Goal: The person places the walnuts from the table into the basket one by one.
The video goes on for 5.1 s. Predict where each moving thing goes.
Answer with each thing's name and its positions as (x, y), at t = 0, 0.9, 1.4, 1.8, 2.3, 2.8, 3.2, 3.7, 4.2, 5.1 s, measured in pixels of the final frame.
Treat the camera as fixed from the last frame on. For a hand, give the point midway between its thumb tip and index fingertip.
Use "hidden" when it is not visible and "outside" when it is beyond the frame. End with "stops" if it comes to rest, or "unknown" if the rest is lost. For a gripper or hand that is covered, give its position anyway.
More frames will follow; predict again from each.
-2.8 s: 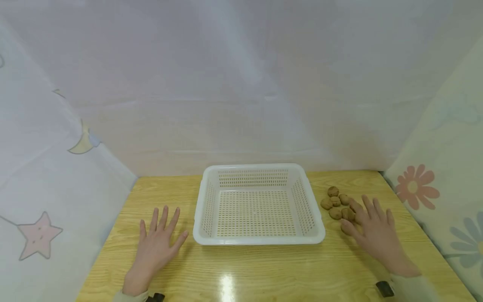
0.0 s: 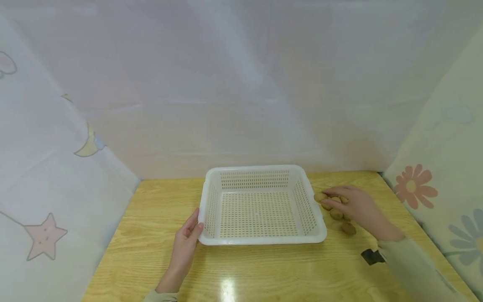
brown walnut: (320, 197) (274, 184) (251, 186) (237, 192) (231, 197) (230, 201) stops
right hand: (329, 199) (281, 187) (257, 187) (241, 193) (234, 199) (239, 197) (244, 192) (263, 192) (285, 192) (339, 200)

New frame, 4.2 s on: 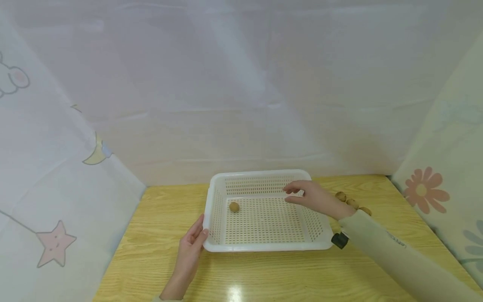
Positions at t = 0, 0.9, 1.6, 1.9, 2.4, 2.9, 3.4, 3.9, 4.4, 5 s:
brown walnut: (365, 211) (365, 211) (365, 211) (364, 211) (364, 211) (363, 210) (354, 206) (333, 201) (304, 192) (271, 189)
right hand: (289, 197) (346, 205) (372, 210) (373, 210) (373, 212) (373, 212) (363, 208) (342, 202) (311, 194) (277, 191)

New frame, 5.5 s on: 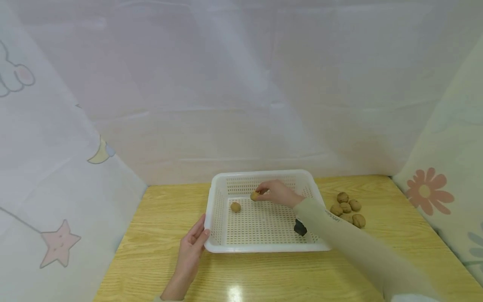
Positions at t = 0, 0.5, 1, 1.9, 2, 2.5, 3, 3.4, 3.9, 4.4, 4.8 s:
brown walnut: (255, 196) (247, 202) stops
right hand: (260, 197) (255, 202) (260, 198) (288, 195) (293, 195) (323, 200) (348, 206) (365, 223) (368, 238) stops

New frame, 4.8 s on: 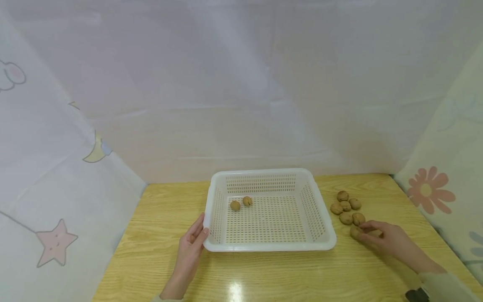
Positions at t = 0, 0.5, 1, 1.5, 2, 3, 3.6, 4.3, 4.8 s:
brown walnut: (357, 232) (352, 223) (332, 206) (294, 190) (267, 187) (258, 200) stops
right hand: (365, 234) (360, 225) (339, 206) (300, 193) (273, 189) (263, 200) (272, 195) (307, 201) (344, 208)

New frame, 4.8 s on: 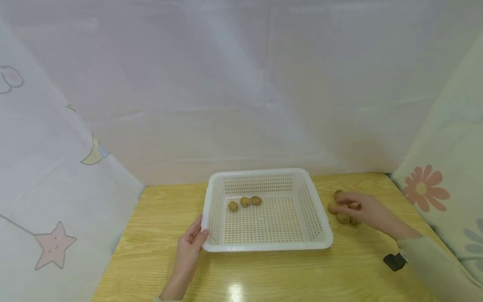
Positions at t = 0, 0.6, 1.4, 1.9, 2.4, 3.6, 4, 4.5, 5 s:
brown walnut: (355, 221) (355, 221) (356, 218) (356, 219) (350, 213) (276, 186) (258, 195) (254, 207) (254, 207)
right hand: (341, 207) (366, 216) (363, 218) (364, 218) (358, 213) (281, 187) (262, 196) (257, 207) (258, 204)

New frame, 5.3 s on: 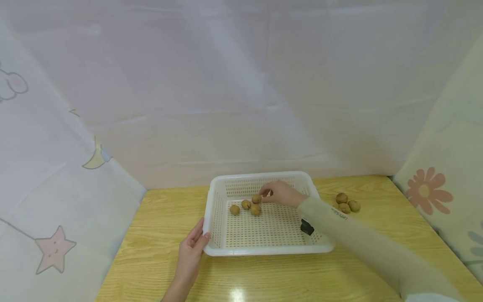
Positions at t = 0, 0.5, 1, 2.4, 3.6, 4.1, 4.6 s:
brown walnut: (355, 206) hidden hidden (354, 205) (356, 203) (346, 204) (321, 192)
right hand: (265, 200) (279, 194) (309, 196) (365, 204) (365, 205) (356, 203) (329, 193)

